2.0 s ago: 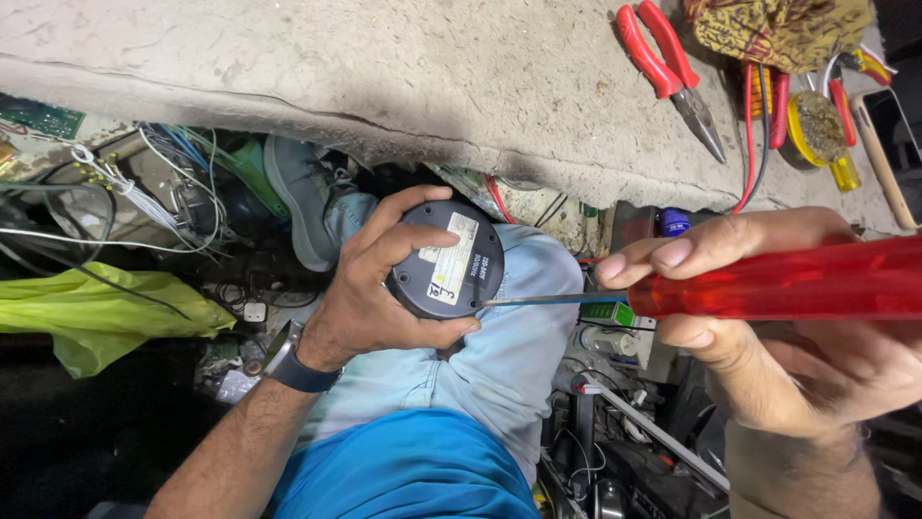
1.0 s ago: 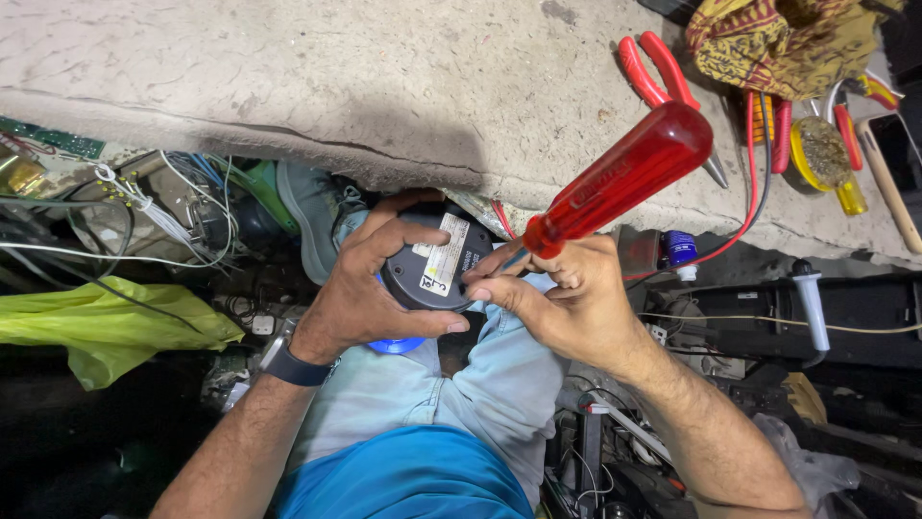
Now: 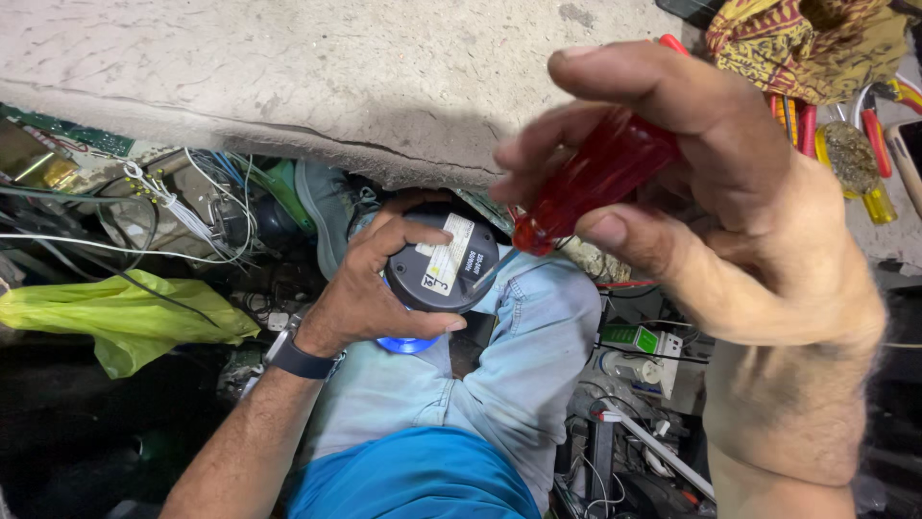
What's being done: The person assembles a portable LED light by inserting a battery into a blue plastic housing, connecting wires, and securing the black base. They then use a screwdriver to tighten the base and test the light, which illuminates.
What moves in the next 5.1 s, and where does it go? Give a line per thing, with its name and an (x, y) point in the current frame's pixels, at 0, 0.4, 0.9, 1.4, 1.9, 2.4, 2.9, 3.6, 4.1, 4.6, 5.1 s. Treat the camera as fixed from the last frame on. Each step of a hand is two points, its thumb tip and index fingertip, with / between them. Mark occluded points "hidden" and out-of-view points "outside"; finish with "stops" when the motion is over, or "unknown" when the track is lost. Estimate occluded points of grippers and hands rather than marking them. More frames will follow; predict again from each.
blue LED lantern with black base: (441, 261) (446, 263) (448, 264) (448, 267) (450, 269) (452, 270) (455, 270) (457, 263) (462, 261) (472, 288) (469, 341)
red-handled screwdriver: (565, 205) (573, 216) (583, 215) (573, 232) (583, 231) (569, 260) (575, 265) (592, 256) (618, 281) (659, 319) (680, 295)
left hand: (454, 323)/(442, 242) (459, 325)/(452, 240) (459, 327)/(451, 242) (460, 332)/(452, 245) (460, 335)/(453, 247) (468, 332)/(454, 247) (472, 333)/(460, 248) (478, 326)/(458, 241) (486, 305)/(468, 243) (491, 348)/(472, 263) (488, 425)/(452, 273)
right hand: (561, 235)/(592, 80) (576, 231)/(618, 80) (567, 250)/(653, 100) (565, 260)/(610, 121) (555, 269)/(607, 134) (572, 290)/(612, 189) (550, 294)/(637, 180) (619, 273)/(669, 165) unknown

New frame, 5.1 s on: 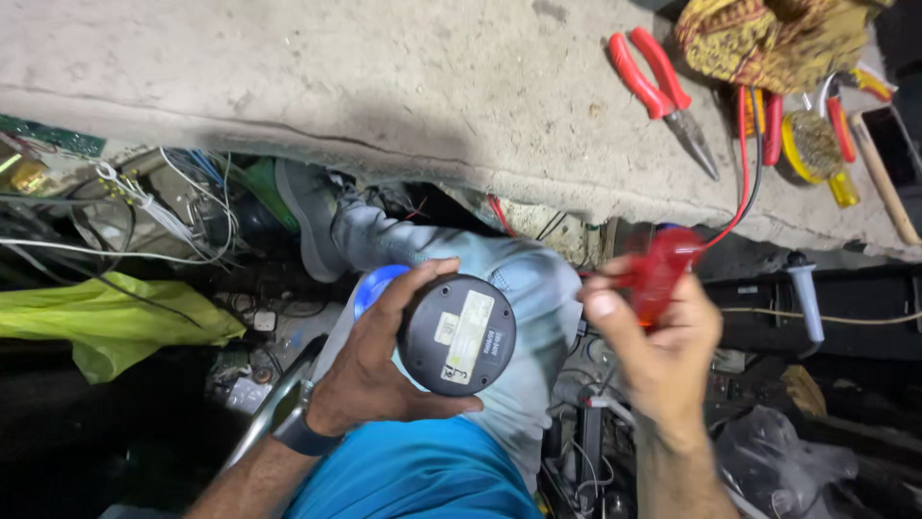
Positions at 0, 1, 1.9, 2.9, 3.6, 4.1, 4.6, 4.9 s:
blue LED lantern with black base: (452, 332) (428, 350) (452, 352) (380, 320) (373, 320) stops
red-handled screwdriver: (651, 281) (543, 331) (703, 441) (564, 451) (558, 461) (554, 461) (554, 462) (551, 451)
left hand: (474, 413)/(434, 266) (434, 392)/(428, 307) (473, 396)/(461, 315) (460, 412)/(454, 334) (458, 405)/(458, 337) (453, 404)/(455, 337) (451, 405)/(452, 335) (457, 401)/(453, 336)
right hand: (608, 295)/(617, 269) (549, 352)/(527, 326) (770, 460)/(776, 443) (588, 476)/(584, 451) (576, 468)/(571, 471) (565, 452)/(556, 474) (565, 452)/(560, 477) (568, 466)/(577, 457)

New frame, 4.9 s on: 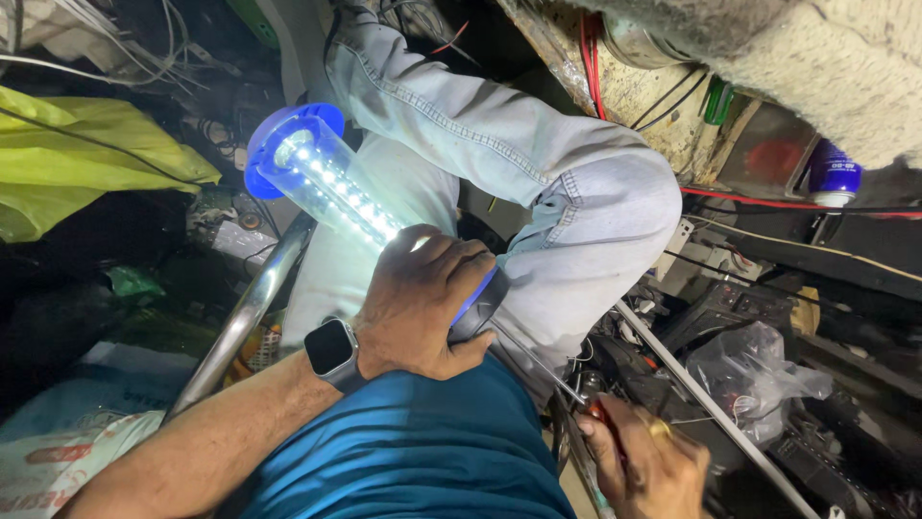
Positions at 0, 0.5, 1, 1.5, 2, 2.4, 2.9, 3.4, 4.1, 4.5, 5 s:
blue LED lantern with black base: (372, 222) (368, 221) (367, 226) (364, 223) (364, 222) (347, 225) (347, 222) (350, 230) (350, 232) (347, 230) (337, 241)
red-handled screwdriver: (576, 398) (574, 399) (563, 401) (562, 396) (559, 392) (558, 396) (563, 382) (557, 389) (547, 393) (554, 389) (560, 385)
left hand: (480, 340)/(486, 261) (476, 334)/(482, 259) (472, 332)/(477, 262) (474, 333)/(478, 259) (474, 330)/(475, 258) (435, 359)/(476, 266) (427, 354)/(471, 271) (429, 363)/(469, 275) (429, 356)/(463, 275) (435, 370)/(471, 265) (438, 368)/(458, 270)
right hand: (594, 422)/(604, 409) (586, 413)/(594, 402) (572, 414)/(573, 396) (577, 413)/(569, 398) (575, 406)/(559, 394) (573, 429)/(587, 399) (580, 409)/(574, 380) (572, 417)/(571, 392) (565, 413)/(565, 384) (586, 421)/(568, 386) (588, 427)/(590, 388)

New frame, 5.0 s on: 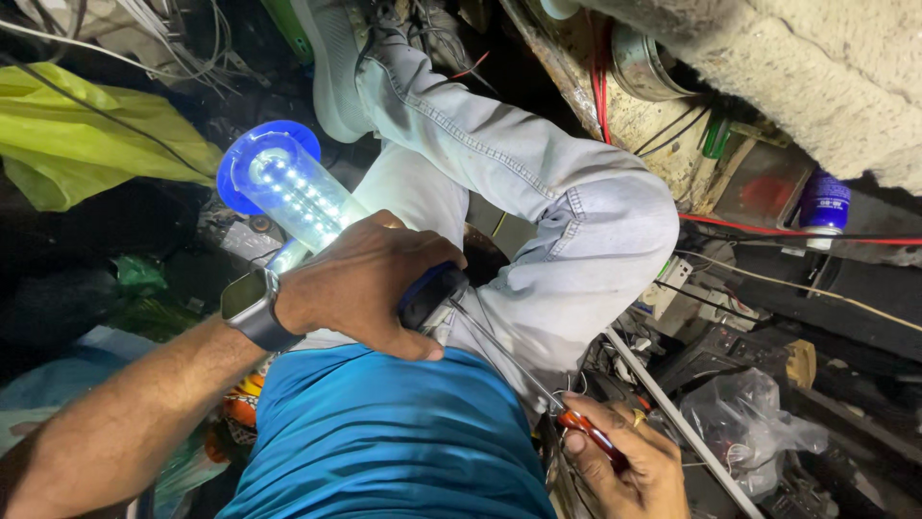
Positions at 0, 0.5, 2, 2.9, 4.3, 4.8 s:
blue LED lantern with black base: (343, 225) (336, 223) (336, 232) (352, 223) (352, 218) (235, 122)
red-handled screwdriver: (547, 395) (554, 389) (543, 397) (522, 406) (494, 393) (576, 319)
left hand: (428, 358)/(456, 266) (414, 373)/(451, 263) (430, 365)/(458, 262) (447, 356)/(468, 271) (425, 327)/(453, 254) (492, 183)/(479, 147)
right hand: (573, 439)/(577, 400) (575, 430)/(579, 391) (568, 410)/(551, 408) (542, 411)/(527, 415) (509, 391)/(510, 386) unknown

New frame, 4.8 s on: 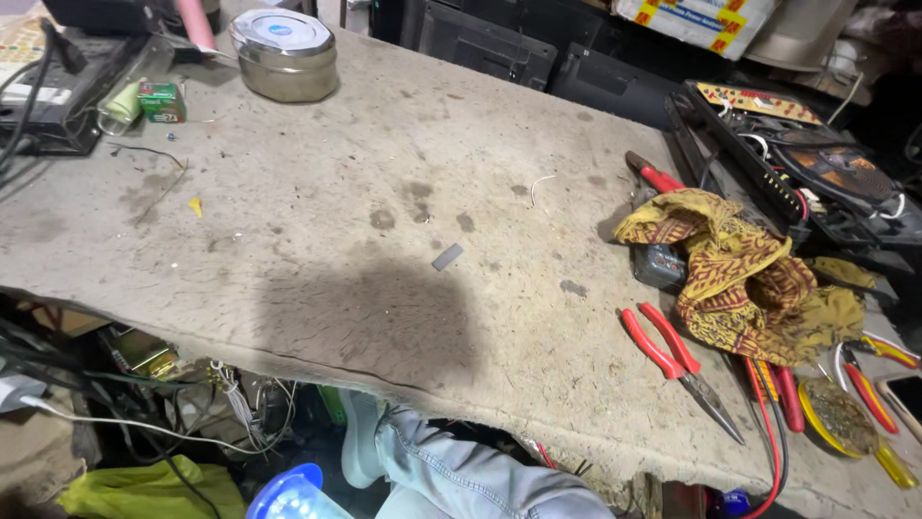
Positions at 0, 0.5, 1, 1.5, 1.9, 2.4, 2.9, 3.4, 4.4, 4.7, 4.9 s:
blue LED lantern with black base: (300, 502) (381, 299) (467, 195) (465, 199) stops
red-handled screwdriver: outside (615, 508) (629, 401) (616, 413) (621, 411) (620, 406) (610, 391) (616, 409) (655, 384) (671, 396) (672, 392)
left hand: outside/(458, 499) (564, 442)/(572, 383) (532, 311)/(576, 240) (530, 315)/(577, 244) (529, 316)/(576, 241) (533, 315)/(572, 240) (533, 320)/(576, 238) (536, 323)/(574, 245) (546, 304)/(578, 227) (543, 302)/(575, 240) (541, 302)/(569, 245)

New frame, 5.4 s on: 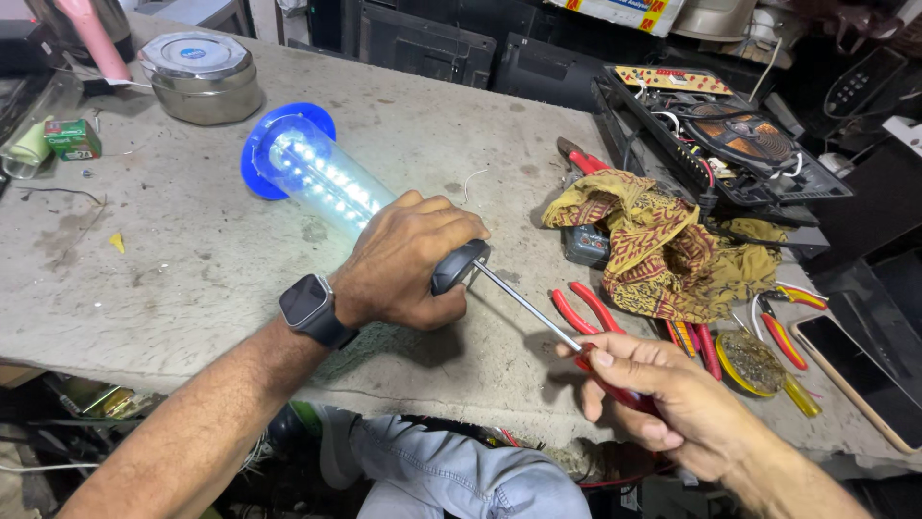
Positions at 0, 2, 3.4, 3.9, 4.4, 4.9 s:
blue LED lantern with black base: (366, 206) (365, 200) (306, 229) (302, 228) stops
red-handled screwdriver: (573, 346) (564, 299) (542, 371) (550, 384) stops
left hand: (452, 284)/(478, 240) (466, 287)/(487, 226) (426, 328)/(429, 282) (414, 324)/(432, 278) (410, 321)/(438, 281) (402, 322)/(434, 279)
right hand: (589, 376)/(580, 356) (575, 338)/(569, 304) (578, 412)/(558, 372) (566, 405)/(558, 385) (573, 405)/(568, 398) (562, 412)/(563, 404)

